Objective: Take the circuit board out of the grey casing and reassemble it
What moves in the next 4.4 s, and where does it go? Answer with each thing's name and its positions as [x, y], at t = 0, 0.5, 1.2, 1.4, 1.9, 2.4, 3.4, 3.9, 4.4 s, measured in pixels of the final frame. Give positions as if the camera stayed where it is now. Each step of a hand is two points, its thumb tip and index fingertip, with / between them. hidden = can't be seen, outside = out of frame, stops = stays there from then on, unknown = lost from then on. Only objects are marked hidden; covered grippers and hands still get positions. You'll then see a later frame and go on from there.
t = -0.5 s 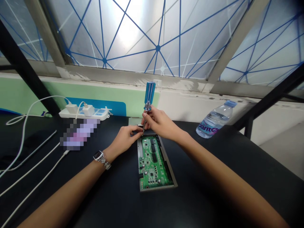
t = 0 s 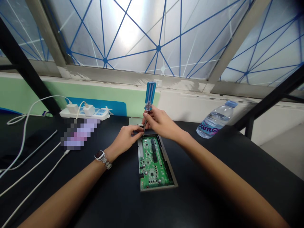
blue-handled screwdriver: [149, 104] [144, 105] [147, 104] [148, 105] [148, 104] [187, 121] [187, 132] [186, 133] [185, 135]
left hand: [143, 133]/[145, 132] [143, 133]/[144, 133] [145, 132]/[147, 133] [146, 132]/[146, 133] [142, 130]/[144, 129] [146, 143]/[146, 139] [149, 141]/[150, 140] [148, 140]/[149, 142] [145, 136]/[147, 137]
right hand: [143, 114]/[146, 116] [141, 118]/[144, 120] [143, 117]/[141, 120] [141, 121]/[143, 122] [145, 120]/[144, 122] [172, 127]/[173, 126] [173, 134]/[176, 134] [173, 134]/[176, 134] [173, 134]/[174, 135]

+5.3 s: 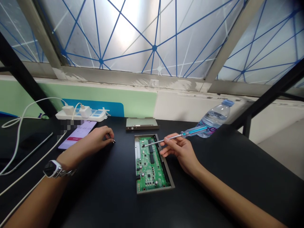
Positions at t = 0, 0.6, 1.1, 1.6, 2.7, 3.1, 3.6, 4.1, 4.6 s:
blue-handled screwdriver: [181, 135] [183, 135] [183, 135] [182, 135] [180, 136] [180, 136] [181, 136] [182, 135] [171, 143]
left hand: [113, 139]/[112, 140] [113, 141]/[115, 142] [117, 140]/[117, 142] [113, 142]/[118, 142] [117, 138]/[117, 139] [114, 140]/[115, 142] [116, 145]/[118, 140] [114, 142]/[116, 143] [145, 135]/[146, 136]
right hand: [166, 140]/[166, 140] [166, 139]/[166, 141] [166, 140]/[166, 141] [166, 140]/[166, 142] [165, 140]/[166, 142] [165, 140]/[165, 142] [164, 140]/[165, 143] [167, 138]/[167, 142] [168, 143]/[177, 152]

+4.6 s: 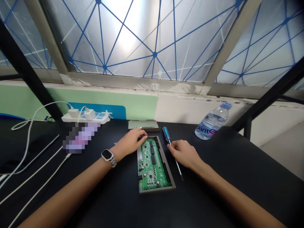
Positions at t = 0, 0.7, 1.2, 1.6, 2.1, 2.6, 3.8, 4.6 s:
blue-handled screwdriver: [171, 144] [165, 140] stops
green circuit board: [153, 164] [150, 159] [148, 160] [145, 160] [142, 160] [143, 160] [138, 141] [146, 135]
left hand: [147, 137]/[147, 137] [143, 133]/[144, 134] [142, 133]/[144, 134] [140, 125]/[143, 131] [140, 126]/[144, 131] [138, 125]/[137, 134] [135, 119]/[134, 118] [148, 135]/[146, 123]
right hand: [169, 145]/[177, 153] [151, 149]/[158, 151] [149, 149]/[154, 154] [147, 148]/[153, 154] [145, 147]/[151, 154] [145, 147]/[151, 154] [147, 153]/[156, 152] [151, 169]/[152, 147]

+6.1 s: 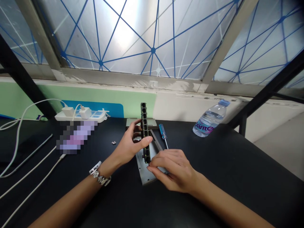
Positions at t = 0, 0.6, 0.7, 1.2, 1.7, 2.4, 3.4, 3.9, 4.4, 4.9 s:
green circuit board: [145, 133] [145, 133] [145, 134] [145, 132] [144, 132] [140, 135] [147, 145] [147, 149] [150, 139] [153, 143]
left hand: [150, 136]/[144, 121] [149, 138]/[142, 120] [149, 138]/[143, 120] [150, 135]/[144, 120] [150, 136]/[143, 120] [139, 130]/[150, 130] [142, 131]/[147, 135] [146, 133]/[149, 138] [138, 125]/[135, 134] [149, 133]/[145, 136]
right hand: [152, 168]/[151, 170] [151, 168]/[151, 171] [150, 169]/[149, 171] [151, 169]/[151, 169] [152, 167]/[152, 168] [153, 168]/[152, 162] [143, 190]/[148, 136] [140, 192]/[147, 136] [159, 142]/[157, 133] [158, 140]/[151, 132]

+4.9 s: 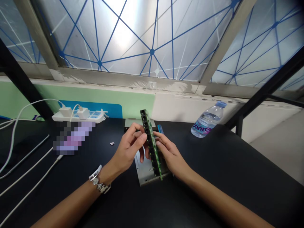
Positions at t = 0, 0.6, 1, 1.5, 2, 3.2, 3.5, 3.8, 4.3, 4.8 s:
green circuit board: [151, 144] [150, 142] [147, 135] [148, 144] [154, 128] [155, 146] [155, 147] [156, 147] [153, 145] [151, 134]
left hand: [147, 134]/[143, 137] [136, 141]/[144, 129] [136, 129]/[129, 137] [144, 136]/[143, 143] [143, 131]/[137, 133] [152, 135]/[149, 129] [152, 135]/[154, 131] [153, 136]/[153, 130] [149, 134]/[151, 129] [144, 130]/[142, 123]
right hand: [156, 141]/[149, 133] [155, 141]/[150, 134] [167, 139]/[163, 143] [150, 161]/[151, 143] [163, 137]/[162, 144] [159, 152]/[162, 142] [154, 155]/[160, 141] [156, 154]/[160, 138] [153, 150]/[149, 128] [161, 136]/[156, 131]

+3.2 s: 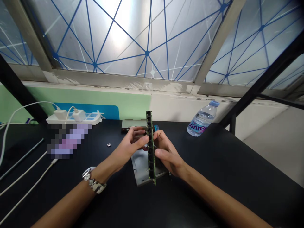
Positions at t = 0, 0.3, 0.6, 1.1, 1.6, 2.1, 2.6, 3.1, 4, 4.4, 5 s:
green circuit board: [151, 146] [151, 147] [152, 147] [150, 145] [148, 134] [158, 143] [144, 153] [143, 158] stops
left hand: [148, 135]/[145, 129] [148, 135]/[150, 131] [149, 136]/[149, 130] [145, 134]/[148, 130] [140, 131]/[139, 124] [148, 140]/[151, 129] [133, 133]/[130, 128] [135, 141]/[132, 135] [132, 141]/[133, 137] [129, 138]/[130, 136] [112, 141]/[111, 140]
right hand: [155, 152]/[158, 141] [149, 154]/[156, 141] [151, 154]/[156, 137] [148, 150]/[145, 128] [157, 135]/[153, 131] [150, 145]/[146, 142] [152, 146]/[150, 140] [151, 150]/[148, 142] [155, 154]/[149, 149] [154, 152]/[155, 143] [158, 157]/[155, 146]

